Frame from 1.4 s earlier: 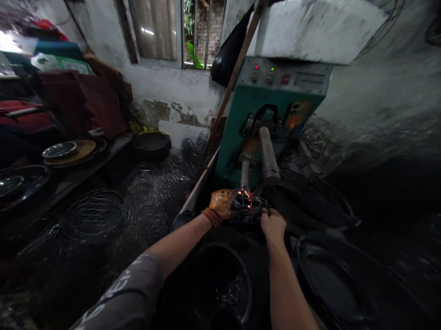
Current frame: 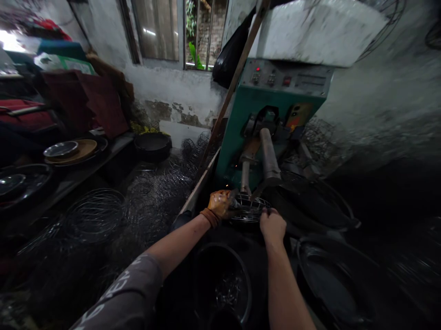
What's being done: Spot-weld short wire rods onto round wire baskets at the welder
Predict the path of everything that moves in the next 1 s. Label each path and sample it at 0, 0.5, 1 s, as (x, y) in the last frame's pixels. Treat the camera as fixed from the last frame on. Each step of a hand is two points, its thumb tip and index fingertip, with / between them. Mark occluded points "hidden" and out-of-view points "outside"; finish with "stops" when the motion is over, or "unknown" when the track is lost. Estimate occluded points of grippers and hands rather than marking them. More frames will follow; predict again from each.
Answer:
left hand: (239, 212)/(237, 192) (233, 210)/(233, 190) (224, 214)/(218, 192)
right hand: (265, 210)/(266, 213) (264, 208)/(264, 211) (251, 208)/(253, 209)

